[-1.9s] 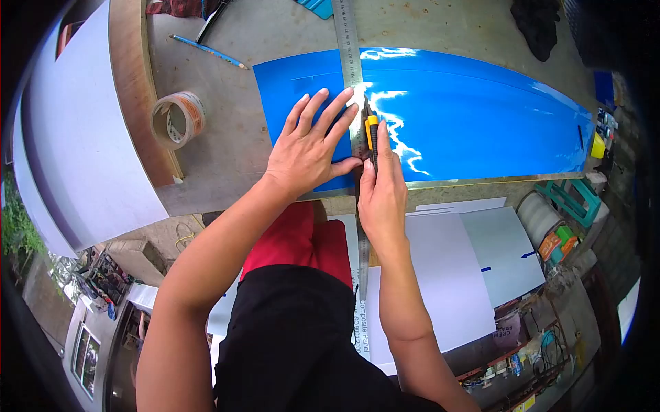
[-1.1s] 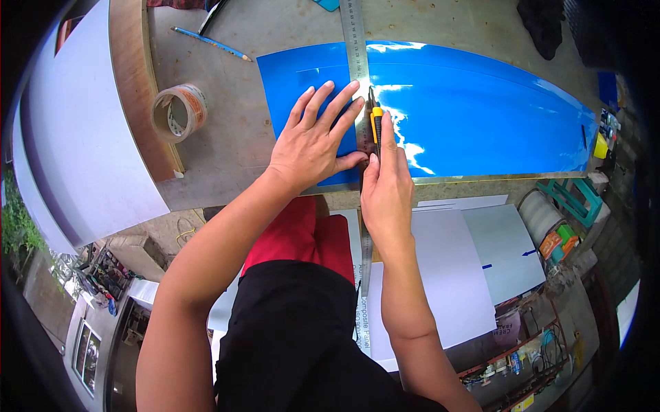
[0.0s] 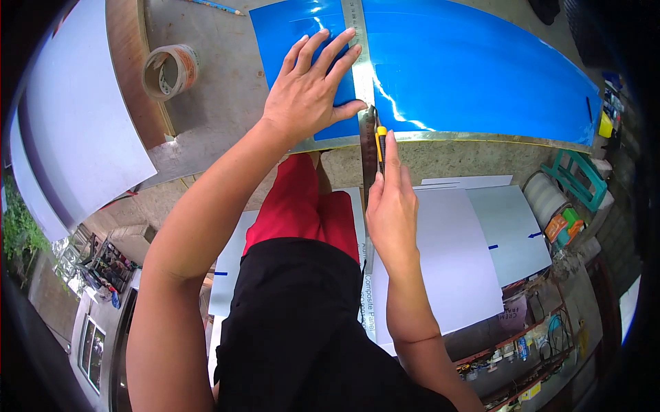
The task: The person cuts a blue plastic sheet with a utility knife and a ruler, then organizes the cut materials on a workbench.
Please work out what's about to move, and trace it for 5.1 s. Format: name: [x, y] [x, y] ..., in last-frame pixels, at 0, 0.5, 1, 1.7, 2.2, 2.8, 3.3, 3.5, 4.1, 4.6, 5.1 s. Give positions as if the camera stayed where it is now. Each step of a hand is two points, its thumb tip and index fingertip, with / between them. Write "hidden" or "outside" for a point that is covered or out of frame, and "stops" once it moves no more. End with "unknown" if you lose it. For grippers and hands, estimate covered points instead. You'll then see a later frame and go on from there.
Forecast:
yellow and black utility knife: [382, 142] [382, 155] [383, 156] [387, 157] [378, 65] [374, 66] [374, 66] [374, 67] [374, 65] [375, 67] [381, 144]
long steel ruler: [366, 106] [366, 110] [366, 107] [364, 103] [360, 73] [358, 72] [356, 72] [355, 73] [357, 74] [358, 75] [364, 101]
right hand: [379, 178]/[396, 132] [379, 191]/[397, 147] [382, 192]/[396, 149] [382, 190]/[399, 146] [375, 103]/[392, 58] [373, 105]/[389, 57] [372, 104]/[390, 56] [371, 105]/[390, 57] [372, 103]/[389, 56] [375, 108]/[389, 59] [376, 183]/[393, 138]

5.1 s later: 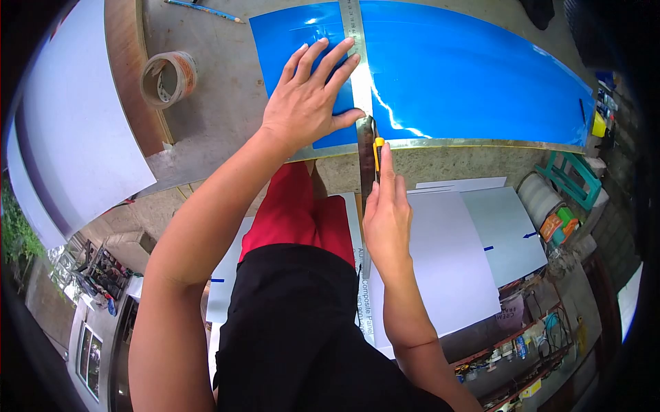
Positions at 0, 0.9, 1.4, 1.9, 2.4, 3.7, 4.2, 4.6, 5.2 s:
yellow and black utility knife: [379, 152] [400, 193] [429, 219] [559, 148] [540, 17] [509, 81] [499, 60] [492, 49] [522, 56]
long steel ruler: [364, 111] [361, 119] [371, 94] [474, 42] outside outside stops
glossy blue plastic sheet: [445, 82] [445, 82] [445, 82] [462, 84] [452, 80] [473, 115] [476, 99] [473, 96] [468, 99]
left hand: [362, 114]/[357, 60] [363, 113]/[358, 58] [348, 83]/[317, 24] [345, 96]/[284, 69] [347, 112]/[287, 111] [413, 272]/[416, 221] [405, 231]/[403, 183] [405, 224]/[393, 182] [394, 202]/[379, 170]
right hand: [374, 190]/[391, 146] [386, 205]/[393, 193] [415, 228]/[429, 215] [548, 165]/[560, 148] [541, 34]/[540, 17] [502, 115]/[508, 93] [496, 103]/[499, 81] [490, 94]/[493, 74] [511, 96]/[509, 73]

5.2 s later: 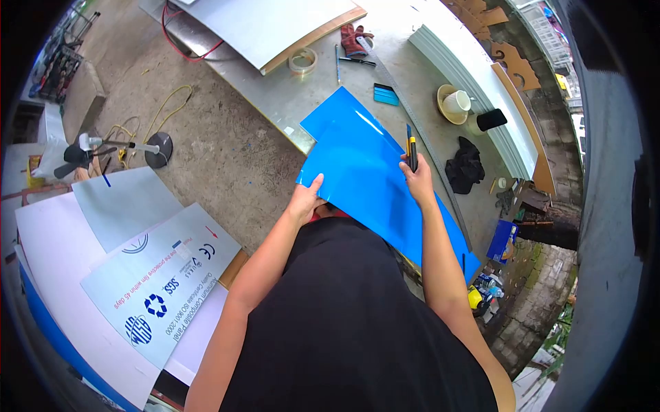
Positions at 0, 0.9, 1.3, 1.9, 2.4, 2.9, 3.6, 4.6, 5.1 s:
yellow and black utility knife: [412, 150] [461, 205] [479, 209] [472, 222] [466, 234] [462, 237] [449, 211] [445, 214] [443, 224]
glossy blue plastic sheet: [379, 191] [390, 204] [407, 214] stops
left hand: [324, 174]/[323, 169] [322, 181]/[320, 178] [365, 189]/[360, 186] [462, 189]/[459, 186] [455, 203]/[454, 200] [457, 206]/[454, 206] [392, 205]/[389, 206] [343, 229]/[341, 230] [351, 215]/[345, 212]
right hand: [400, 163]/[404, 157] [471, 204]/[446, 193] [488, 205]/[465, 198] unknown

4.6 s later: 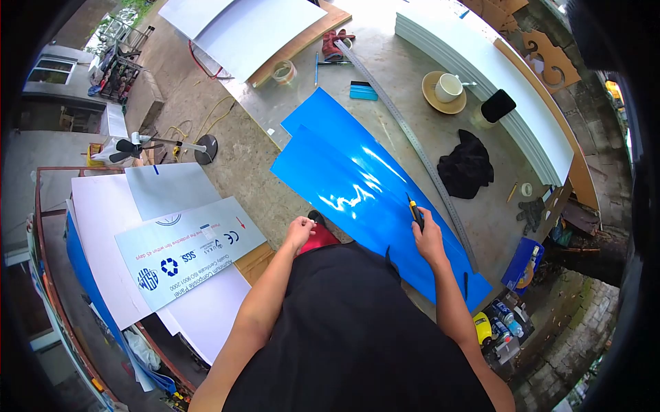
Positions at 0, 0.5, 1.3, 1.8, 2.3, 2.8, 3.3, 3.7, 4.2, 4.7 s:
yellow and black utility knife: [417, 214] [414, 226] [408, 257] [407, 282] [393, 305] [406, 334] [445, 346] [451, 340] [451, 335] [454, 333]
left hand: [312, 221]/[312, 222] [317, 207]/[315, 205] [324, 190]/[321, 173] [323, 194]/[317, 178] [331, 231]/[336, 220] [334, 243]/[339, 234] [419, 326]/[432, 319] [433, 324]/[451, 317] [435, 322]/[455, 318] [440, 321]/[459, 318]
right hand: [414, 225]/[419, 210] [412, 237]/[418, 223] [403, 266]/[412, 253] [404, 289]/[412, 277] [386, 312]/[398, 303] [399, 338]/[414, 332] [438, 350]/[454, 343] [443, 346]/[459, 337] [443, 342]/[458, 332] [445, 340]/[462, 332]

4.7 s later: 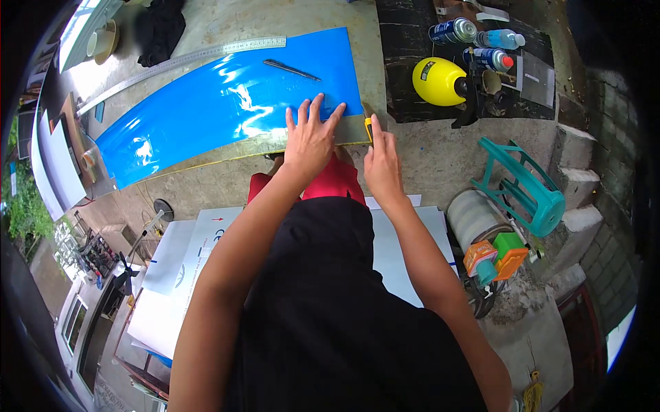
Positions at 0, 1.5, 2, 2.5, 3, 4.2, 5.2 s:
yellow and black utility knife: [369, 129] [363, 134] [369, 132] [368, 88] [373, 87] [355, 121] [354, 149]
left hand: [327, 136]/[344, 105] [330, 118]/[353, 93] [330, 119]/[351, 93] [324, 126]/[323, 125] [327, 119]/[335, 121] [305, 137]/[310, 134] [313, 145]/[319, 134]
right hand: [371, 149]/[377, 115] [365, 160]/[371, 125] [369, 158]/[378, 122] [364, 96]/[373, 83] [361, 98]/[369, 96] [326, 138]/[333, 117] [330, 156]/[337, 145]

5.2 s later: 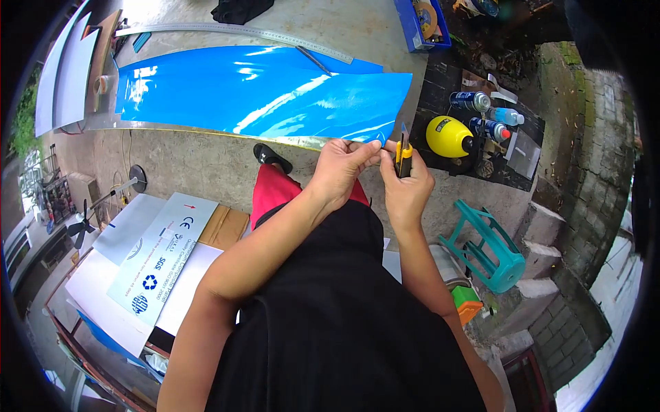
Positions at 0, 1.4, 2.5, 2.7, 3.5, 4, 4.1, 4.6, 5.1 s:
yellow and black utility knife: [403, 156] [409, 148] [405, 149] [407, 151] [410, 155] [413, 149] [412, 149] [411, 158] [412, 146]
left hand: [376, 142]/[380, 136] [378, 140]/[379, 144] [366, 139]/[372, 133] [370, 140]/[373, 133] [378, 144]/[377, 131] [380, 145]/[377, 128] [380, 145]/[375, 126] [369, 136]/[375, 135] [357, 143]/[362, 144]
right hand: [384, 155]/[391, 149] [387, 151]/[396, 147] [384, 148]/[387, 142] [386, 147]/[388, 141] [382, 155]/[388, 151] [386, 153]/[391, 151] [386, 153]/[390, 150] [381, 159]/[386, 146] [373, 153]/[378, 139]

